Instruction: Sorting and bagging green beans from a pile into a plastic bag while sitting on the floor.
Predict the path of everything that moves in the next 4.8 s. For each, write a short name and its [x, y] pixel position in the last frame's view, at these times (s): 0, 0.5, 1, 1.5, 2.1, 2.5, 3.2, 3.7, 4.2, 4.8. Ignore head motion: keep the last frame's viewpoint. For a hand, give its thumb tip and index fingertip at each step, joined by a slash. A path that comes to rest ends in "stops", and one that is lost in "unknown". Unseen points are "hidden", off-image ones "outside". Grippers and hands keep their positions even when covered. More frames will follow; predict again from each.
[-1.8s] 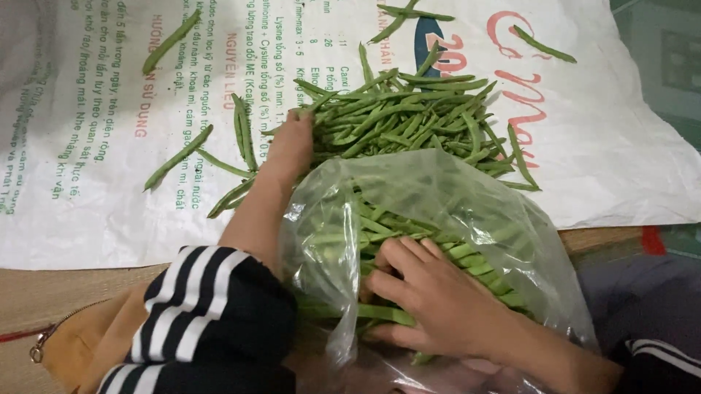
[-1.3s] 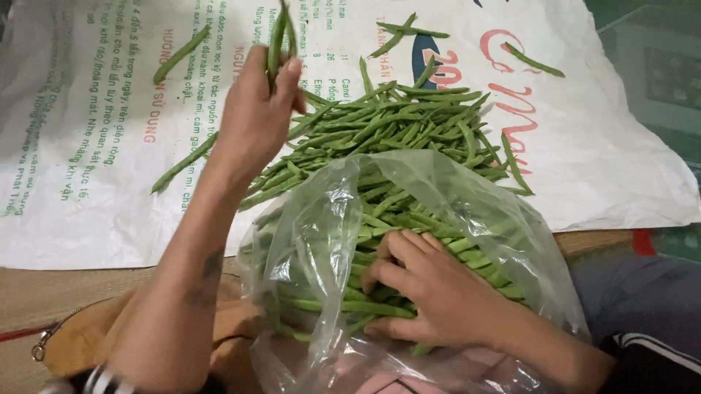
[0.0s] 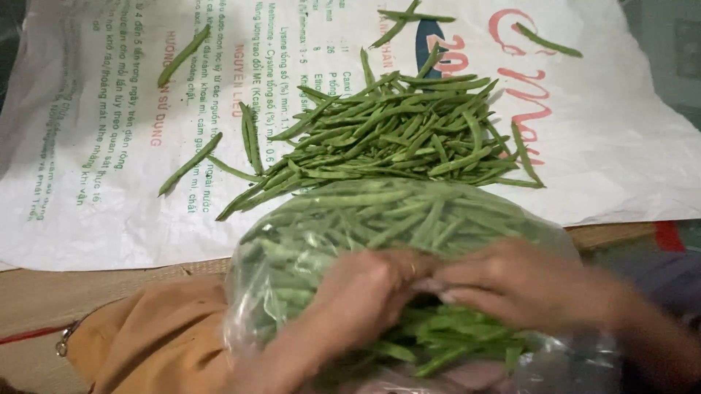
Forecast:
clear plastic bag of green beans: [411, 279] [398, 280] [394, 279] [399, 270] stops
handful of green beans: hidden hidden hidden hidden hidden hidden hidden hidden [441, 106] [400, 121]
left hand: [419, 285]/[438, 274] [432, 317]/[438, 316] [423, 309]/[429, 297] [355, 145]/[356, 149] [337, 167]/[338, 171] [345, 169]/[347, 171] [338, 149]/[357, 113] [346, 161]/[360, 160] [340, 163]/[351, 132] [337, 168]/[350, 137]
right hand: [460, 301]/[433, 294] [401, 195]/[372, 193] [424, 121]/[408, 114] [426, 97]/[414, 92] [406, 169]/[390, 157] [449, 113]/[444, 105] [443, 149]/[419, 128] [445, 171]/[425, 159] [437, 112]/[432, 108] [428, 137]/[413, 106]

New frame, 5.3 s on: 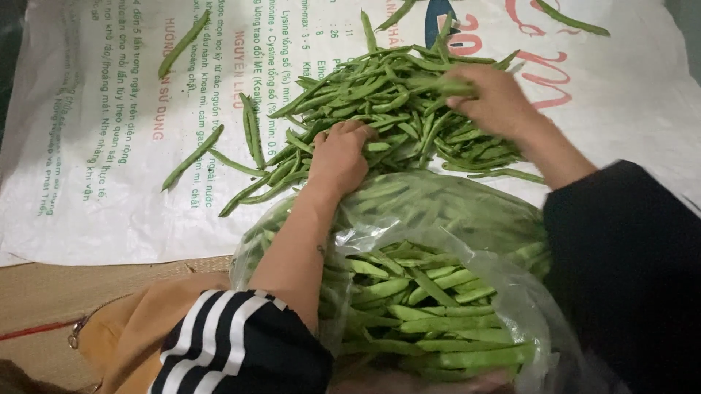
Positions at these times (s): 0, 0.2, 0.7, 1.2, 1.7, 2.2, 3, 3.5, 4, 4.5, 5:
handful of green beans: [451, 88] [437, 106] [508, 35] [459, 54] [486, 53] [447, 18] [410, 62] [357, 65] [381, 79] [409, 95] [375, 71]
left hand: [355, 156]/[374, 140] [353, 158]/[375, 148] [354, 165]/[377, 151] [351, 168]/[376, 150] [354, 168]/[374, 153] [354, 166]/[371, 153] [351, 171]/[370, 151] [349, 169]/[368, 149] [351, 167]/[367, 151] [337, 156]/[353, 126] [341, 156]/[360, 129]
right hand: [450, 99]/[439, 88] [456, 118]/[440, 96] [500, 44]/[507, 34] [476, 66]/[466, 47] [500, 69]/[498, 56] [434, 26]/[441, 14] [412, 82]/[402, 84] [365, 79]/[362, 51] [426, 12]/[444, 15] [416, 120]/[417, 105] [380, 99]/[384, 86]

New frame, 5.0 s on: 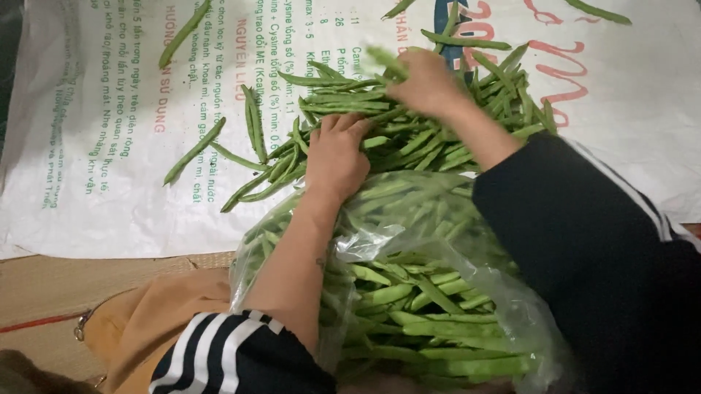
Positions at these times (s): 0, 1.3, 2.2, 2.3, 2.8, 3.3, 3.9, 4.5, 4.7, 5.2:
clear plastic bag of green beans: [405, 279] [430, 291] [463, 293] stops
handful of green beans: [389, 63] [476, 321] hidden hidden hidden hidden hidden hidden hidden hidden
small bunch of green beans: [372, 142] [404, 269] [382, 276] [404, 295] hidden hidden hidden hidden hidden hidden
handful of green beans: hidden hidden hidden hidden hidden [514, 134] [470, 136] [509, 85] [485, 96] [491, 105]
left hand: [352, 151]/[372, 123] [393, 289]/[386, 289] [355, 270]/[365, 268] [393, 308]/[378, 271] [409, 234]/[430, 222] [405, 111]/[403, 117] [418, 141]/[410, 128] [407, 123]/[398, 107] [403, 127]/[396, 117] [403, 128]/[403, 109]
right hand: [393, 92]/[397, 78] [501, 346]/[491, 322] [646, 163]/[618, 128] [612, 96]/[606, 78] [487, 155]/[485, 132] [539, 131]/[528, 121] [476, 143]/[477, 126] [498, 96]/[508, 98] [484, 107]/[496, 107] [483, 120]/[501, 113]

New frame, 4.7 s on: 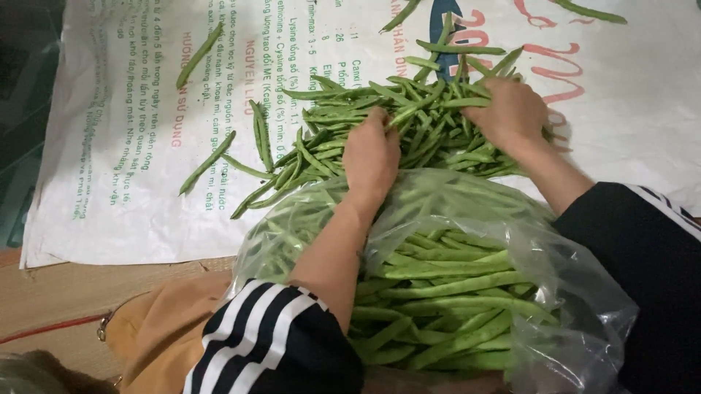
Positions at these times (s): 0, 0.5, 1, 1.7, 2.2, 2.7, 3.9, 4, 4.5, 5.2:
clear plastic bag of green beans: [438, 279] [438, 279] [438, 279] [438, 279] [438, 279] [438, 279] [438, 279] [438, 279] [438, 279] [416, 274]
handful of green beans: [471, 96] [475, 104] [421, 115] [501, 85] [488, 111] [551, 52] [539, 99] [550, 95] [657, 120] [458, 248]
small bunch of green beans: hidden hidden hidden hidden hidden [429, 137] [470, 120] [465, 115] [410, 39] [368, 262]
left hand: [390, 129]/[384, 120] [394, 131]/[394, 113] [390, 140]/[378, 119] [385, 136]/[390, 113] [430, 145]/[428, 140] [419, 152]/[418, 130] [461, 143]/[469, 142] [465, 141]/[463, 141] [438, 58]/[452, 28] [332, 277]/[353, 236]
right hand: [470, 107]/[482, 106] [468, 118]/[486, 111] [413, 133]/[432, 135] [522, 89]/[496, 84] [515, 121]/[497, 103] [531, 73]/[526, 56] [536, 121]/[543, 121] [552, 119]/[548, 106] [579, 41]/[566, 28] [492, 274]/[481, 236]

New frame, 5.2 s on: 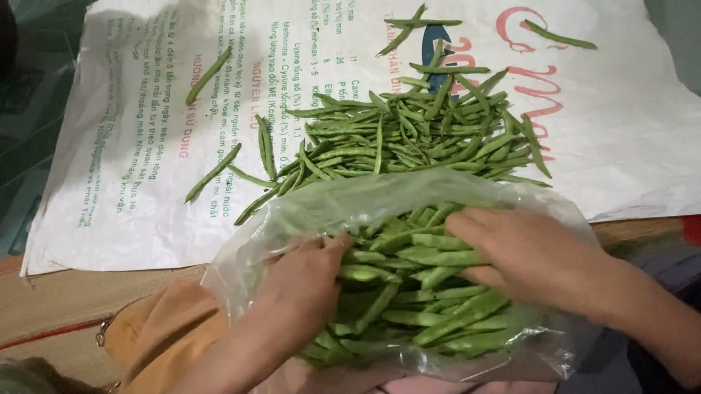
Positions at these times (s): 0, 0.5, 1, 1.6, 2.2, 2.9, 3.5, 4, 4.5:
clear plastic bag of green beans: [405, 279] [404, 271] [403, 265] [404, 242] [403, 255] [401, 270] [399, 267] [379, 253] [379, 253]
handful of green beans: [444, 254] [438, 268] hidden hidden hidden hidden hidden hidden hidden
small bunch of green beans: hidden hidden hidden hidden hidden hidden hidden [277, 176] [326, 113]
left hand: [325, 282]/[346, 245] [371, 283]/[346, 219] [361, 301]/[368, 199] [246, 290]/[270, 214] [230, 348]/[252, 323] [307, 195]/[301, 181] [295, 193]/[293, 178] [276, 184]/[278, 180] [344, 128]/[320, 123]
right hand: [475, 278]/[464, 242] [472, 288]/[423, 224] [427, 230]/[436, 171] [569, 248]/[527, 156] unknown

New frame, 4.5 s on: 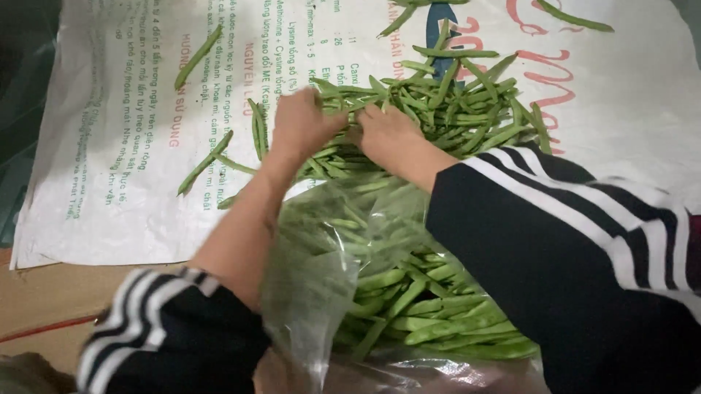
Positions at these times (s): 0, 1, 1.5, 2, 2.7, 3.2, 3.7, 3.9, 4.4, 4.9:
small bunch of green beans: [329, 104] [312, 138] [342, 160] [313, 124] [262, 139] [341, 125] [334, 135] [327, 129] [340, 113] [207, 129]
handful of green beans: hidden hidden [364, 146] [404, 92] [351, 149] [370, 130] [411, 103] [408, 102] [420, 101] [388, 113]
left hand: [348, 122]/[322, 115] [321, 152]/[310, 136] [341, 168]/[357, 156] [320, 132]/[308, 130] [280, 135]/[277, 149] [337, 139]/[343, 123] [333, 145]/[337, 132] [326, 139]/[331, 124] [341, 116]/[342, 105] [225, 119]/[200, 127]
right hand: [368, 141]/[368, 138] [375, 148]/[383, 136] [375, 150]/[387, 156] [405, 107]/[414, 93] [368, 150]/[348, 128] [378, 144]/[387, 124] [404, 102]/[407, 118] [401, 98]/[403, 117] [405, 102]/[415, 105] [387, 131]/[387, 130]

